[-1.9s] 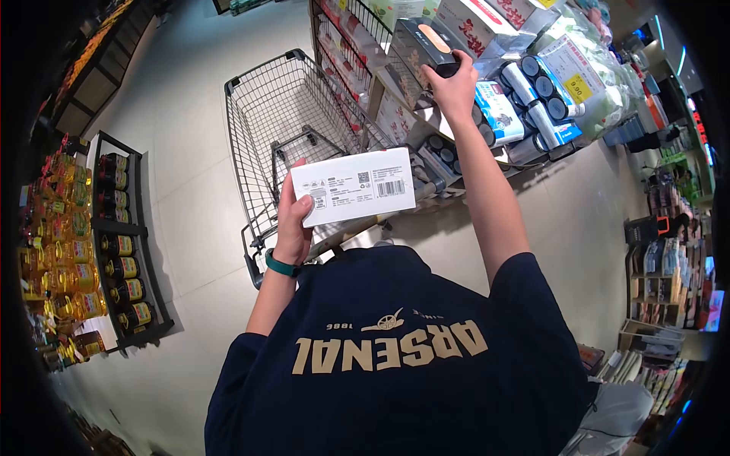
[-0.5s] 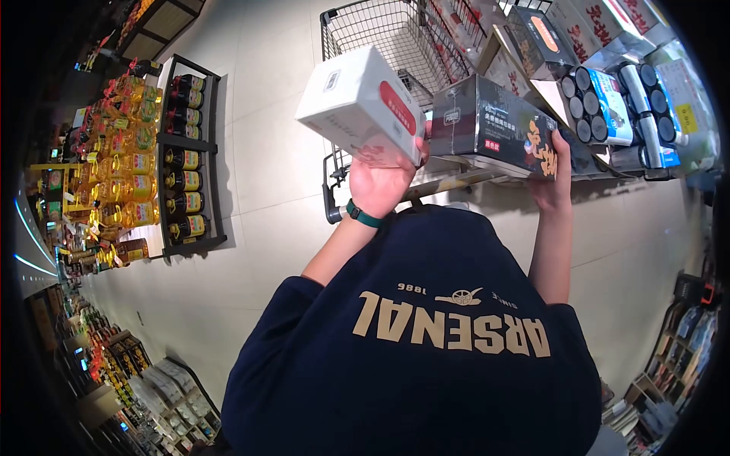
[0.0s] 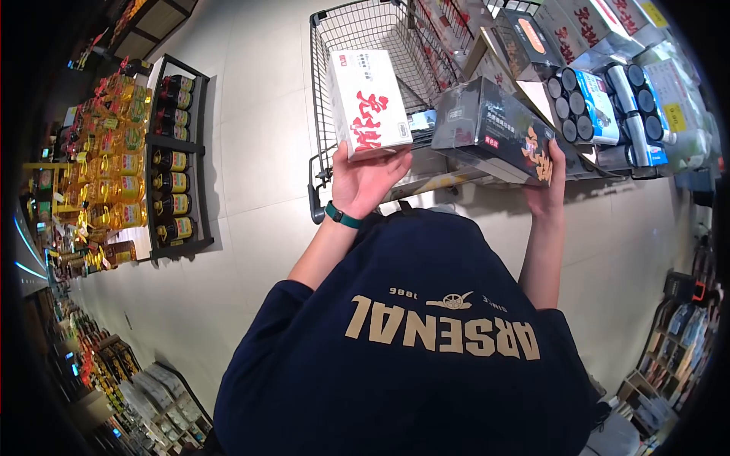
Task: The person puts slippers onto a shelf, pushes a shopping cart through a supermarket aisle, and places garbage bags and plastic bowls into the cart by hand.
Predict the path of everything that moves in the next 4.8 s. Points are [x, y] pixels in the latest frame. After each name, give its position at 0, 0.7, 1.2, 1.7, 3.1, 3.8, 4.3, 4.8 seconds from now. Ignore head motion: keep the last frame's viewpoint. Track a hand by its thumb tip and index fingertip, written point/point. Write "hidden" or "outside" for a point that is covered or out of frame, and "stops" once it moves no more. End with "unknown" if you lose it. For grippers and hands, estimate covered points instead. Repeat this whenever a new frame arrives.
white garbage bag box: [370, 103] [353, 149] [372, 163] [371, 161] hidden [399, 78] [392, 45] [374, 84]
black garbage bag box: [495, 131] [485, 143] [500, 157] [497, 166] [535, 21] [535, 30] stops
left hand: [334, 137]/[386, 123] [409, 202]/[405, 155] [412, 200]/[413, 162] [422, 207]/[422, 172] unknown
right hand: [554, 141]/[529, 129] [543, 143]/[519, 136] [547, 150]/[524, 146] [555, 154]/[534, 145] [530, 38]/[572, 32] [434, 81]/[433, 45] [429, 52]/[414, 21] [390, 83]/[387, 66]

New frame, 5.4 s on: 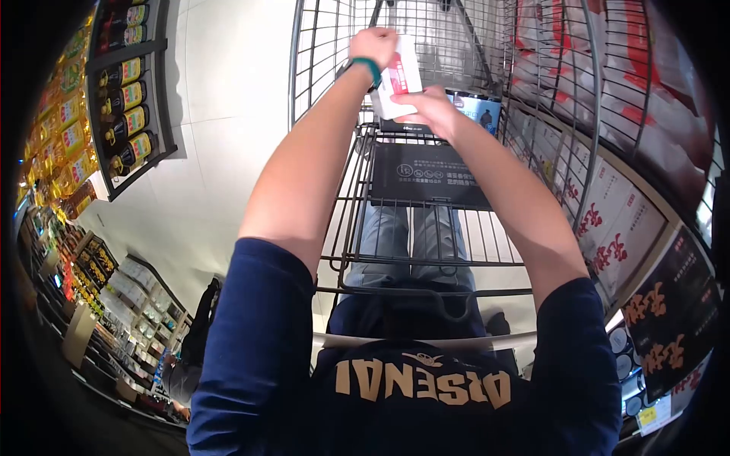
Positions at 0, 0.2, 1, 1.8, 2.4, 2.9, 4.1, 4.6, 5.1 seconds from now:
white garbage bag box: [398, 78] [386, 77] [411, 82] [415, 73] stops
black garbage bag box: [408, 124] [408, 124] [408, 124] [408, 124] [408, 124] [411, 106] [415, 112] stops
wire shopping cart: [428, 103] [428, 103] [428, 103] [430, 96] [427, 81] [427, 81] [324, 125] [404, 118] [527, 88]
blue pack of garbage bag rolls: [474, 111] [474, 111] [474, 111] [474, 111] [468, 104] [488, 91] [351, 99] [356, 87] [356, 87]
left hand: [395, 35]/[394, 34] [408, 42]/[404, 39] [390, 89]/[373, 67] [422, 229]/[406, 197] [463, 126]/[455, 117] [430, 119]/[422, 111] [306, 290]/[286, 254] [378, 279]/[393, 233] [372, 233]/[384, 195]
right hand: [393, 99]/[394, 92] [364, 94]/[387, 85] [438, 86]/[432, 66] [467, 207]/[467, 190] [476, 96]/[474, 73] [479, 96]/[502, 83] [356, 116]/[375, 120] [464, 264]/[479, 244] [491, 254]/[509, 214]

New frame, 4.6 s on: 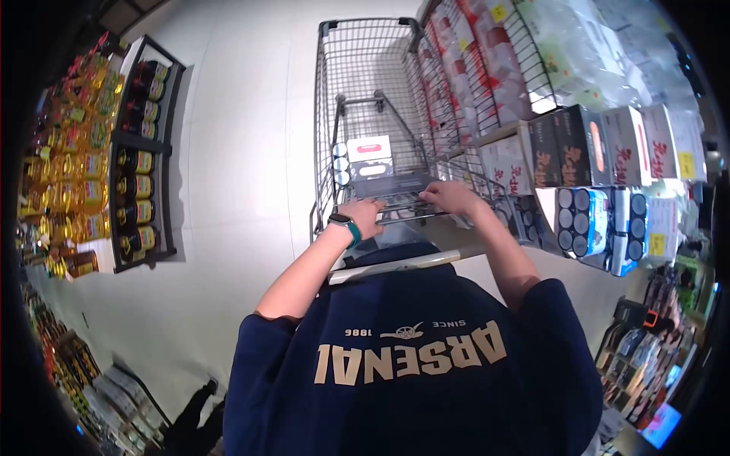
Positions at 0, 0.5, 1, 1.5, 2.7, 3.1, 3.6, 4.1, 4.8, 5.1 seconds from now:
wire shopping cart: [374, 131] [406, 110] [410, 92] [391, 76] [369, 18] [383, 13] [393, 5] outside stops
left hand: [380, 229]/[381, 201] [371, 199]/[372, 185] [360, 177]/[362, 165] [345, 145]/[349, 138] [323, 63]/[326, 60] [328, 60]/[332, 55] [358, 43]/[366, 33] [404, 35]/[414, 31] [505, 3]/outside [538, 30]/[542, 15]
right hand: [421, 196]/[428, 196] [437, 198]/[435, 175] [434, 177]/[425, 163] [424, 143]/[420, 139] [388, 68]/[386, 61] [389, 65]/[388, 56] [406, 51]/[406, 41] [428, 40]/[432, 42] [562, 53]/[606, 94] [560, 50]/[594, 78]

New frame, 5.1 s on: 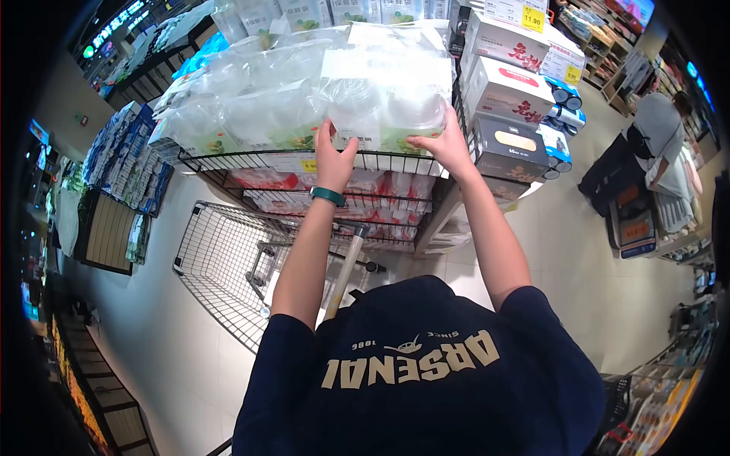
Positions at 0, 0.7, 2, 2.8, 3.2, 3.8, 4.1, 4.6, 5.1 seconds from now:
pack of clear plastic bowls: [386, 103] [410, 118] [355, 266] [349, 263] [339, 266] [351, 255] [358, 250] [354, 253] [366, 249]
left hand: [356, 139]/[327, 119] [366, 144]/[325, 105] [320, 290]/[305, 269] [318, 285]/[300, 269] [304, 292]/[303, 281] [303, 294]/[316, 277] [314, 288]/[302, 271] [363, 294]/[304, 258] [366, 281]/[322, 250]
right hand: [407, 139]/[435, 98] [465, 115]/[482, 78] [376, 249]/[383, 219] [371, 244]/[374, 217] [367, 250]/[371, 211] [383, 261]/[362, 220] [387, 261]/[375, 215] [370, 276]/[371, 214] [379, 261]/[384, 214]

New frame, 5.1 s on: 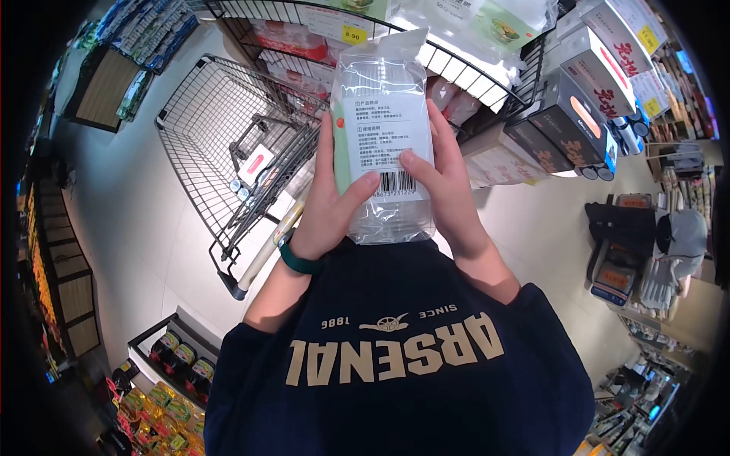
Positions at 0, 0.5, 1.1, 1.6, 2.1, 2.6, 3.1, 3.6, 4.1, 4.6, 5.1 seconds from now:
pack of clear plastic bowls: [382, 142] [394, 137] [384, 156] [384, 157] [376, 161] [374, 160] [371, 134] [371, 144] [363, 148] [360, 144] [221, 112]
left hand: [376, 175]/[330, 119] [369, 162]/[351, 105] [280, 174]/[307, 156] [300, 157]/[330, 149] [293, 158]/[333, 150] [292, 157]/[331, 148] [305, 169]/[297, 136] [322, 199]/[290, 134] [296, 174]/[294, 147] [341, 193]/[292, 136] [150, 171]/[185, 134]
right hand: [403, 156]/[427, 107] [439, 157]/[460, 107] [472, 159]/[435, 146] [425, 182]/[453, 112] [425, 193]/[448, 108] [430, 191]/[446, 109] [444, 162]/[449, 111] [427, 169]/[441, 117] [441, 149]/[438, 119] [426, 144]/[431, 118] [264, 113]/[285, 47]

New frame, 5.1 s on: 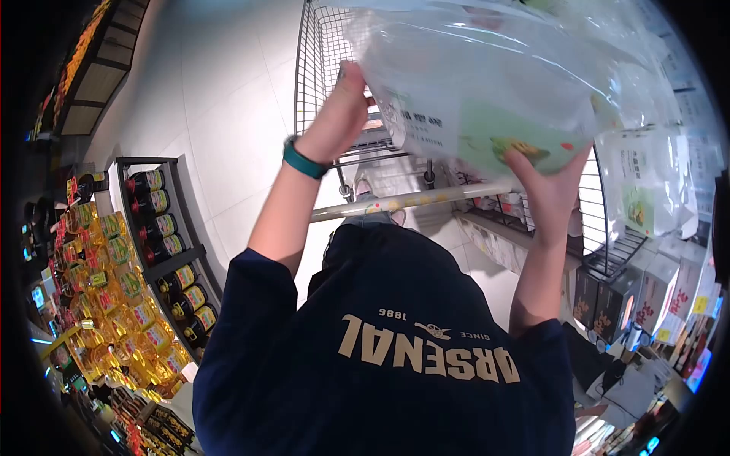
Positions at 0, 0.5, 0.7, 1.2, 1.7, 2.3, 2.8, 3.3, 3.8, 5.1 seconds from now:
wire shopping cart: [359, 108] [359, 108] [359, 108] [359, 108] [359, 108] [359, 108] [374, 60] [365, 50] [354, 25] outside
pack of clear plastic bowls: [473, 97] [371, 39] [384, 51] [398, 54] [405, 78] [406, 48] stops
left hand: [349, 65]/[392, 55] [320, 24]/[324, 31] [350, 25]/[357, 34] [374, 34]/[385, 39] [405, 63]/[406, 64] [383, 96]/[383, 96] [352, 143]/[365, 126] [336, 111]/[344, 99] [315, 72]/[316, 60] outside
right hand: [511, 150]/[561, 113] [395, 60]/[410, 46] [402, 63]/[421, 58] [399, 79]/[425, 78] [408, 108]/[431, 91] [410, 110]/[415, 98] [419, 139]/[423, 135] [404, 108]/[410, 107] [389, 60]/[389, 51] outside

